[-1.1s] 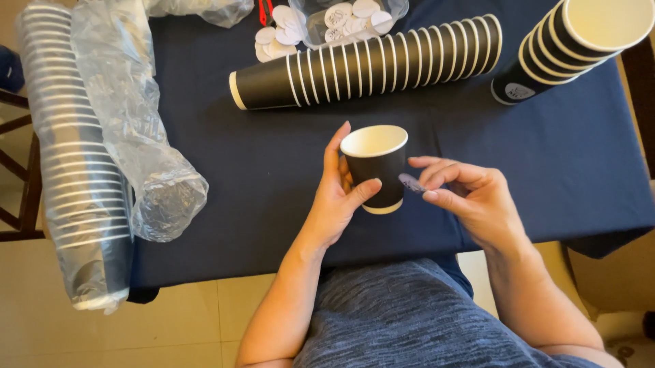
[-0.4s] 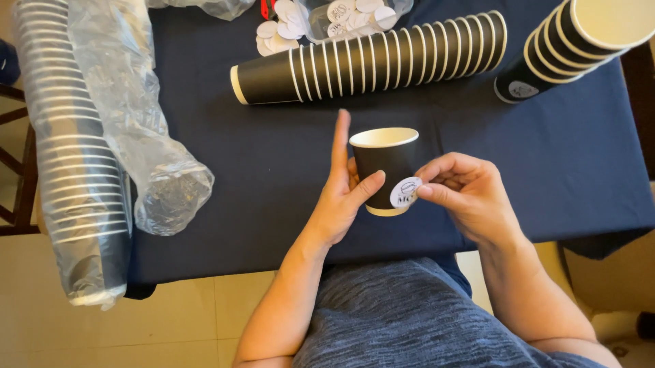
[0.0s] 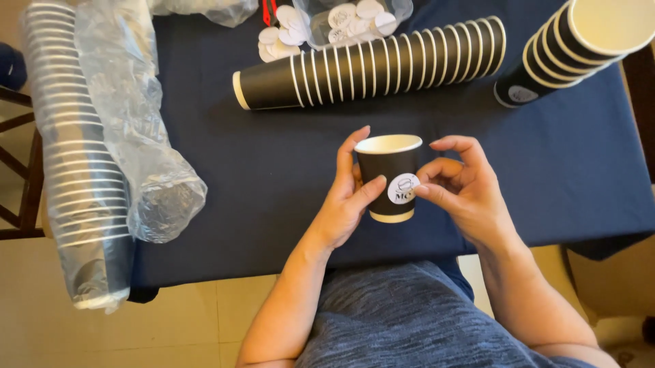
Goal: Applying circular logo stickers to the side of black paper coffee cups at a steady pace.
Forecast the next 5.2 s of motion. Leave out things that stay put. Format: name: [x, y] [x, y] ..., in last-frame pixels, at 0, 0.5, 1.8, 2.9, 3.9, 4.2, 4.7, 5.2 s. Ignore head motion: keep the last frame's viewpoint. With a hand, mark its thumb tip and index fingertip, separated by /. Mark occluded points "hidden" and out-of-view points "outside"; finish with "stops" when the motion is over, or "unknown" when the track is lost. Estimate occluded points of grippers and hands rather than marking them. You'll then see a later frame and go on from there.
black paper coffee cup: [389, 178] [389, 178] [389, 176] [389, 175] [403, 188] stops
round white logo sticker: [403, 189] [399, 189] [397, 186] [398, 189] [407, 197] stops
left hand: [383, 180]/[365, 130] [372, 170]/[370, 132] [389, 177]/[369, 132] [405, 178]/[369, 136] [395, 185]/[367, 133] [386, 180]/[382, 139] [388, 178]/[386, 141] [382, 180]/[380, 140]
right hand: [413, 187]/[433, 144] [413, 188]/[433, 142] [409, 188]/[430, 140] [405, 192]/[450, 113] [409, 184]/[421, 157] [414, 207]/[415, 161] [391, 211]/[413, 160] [411, 183]/[400, 158]

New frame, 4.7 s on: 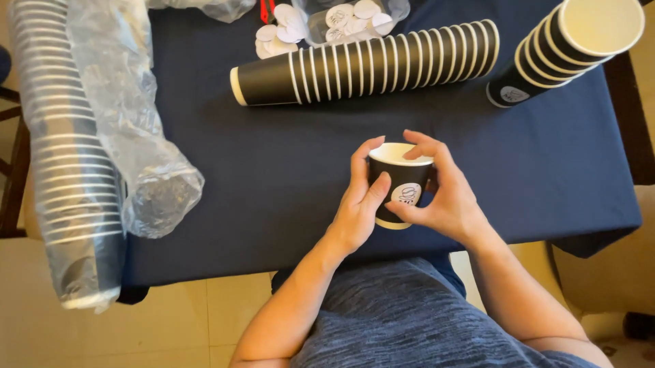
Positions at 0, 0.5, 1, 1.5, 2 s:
black paper coffee cup: [398, 185] [396, 188] [395, 181] [472, 144] outside
round white logo sticker: [405, 196] [402, 198] [397, 198] [484, 122] [592, 28]
left hand: [385, 175]/[382, 139] [379, 178]/[377, 139] [383, 191]/[357, 132] [409, 211]/[369, 141] [331, 187]/[312, 156]
right hand: [388, 208]/[409, 158] [407, 180]/[396, 156] [394, 193]/[404, 138] [465, 164]/[503, 98] outside

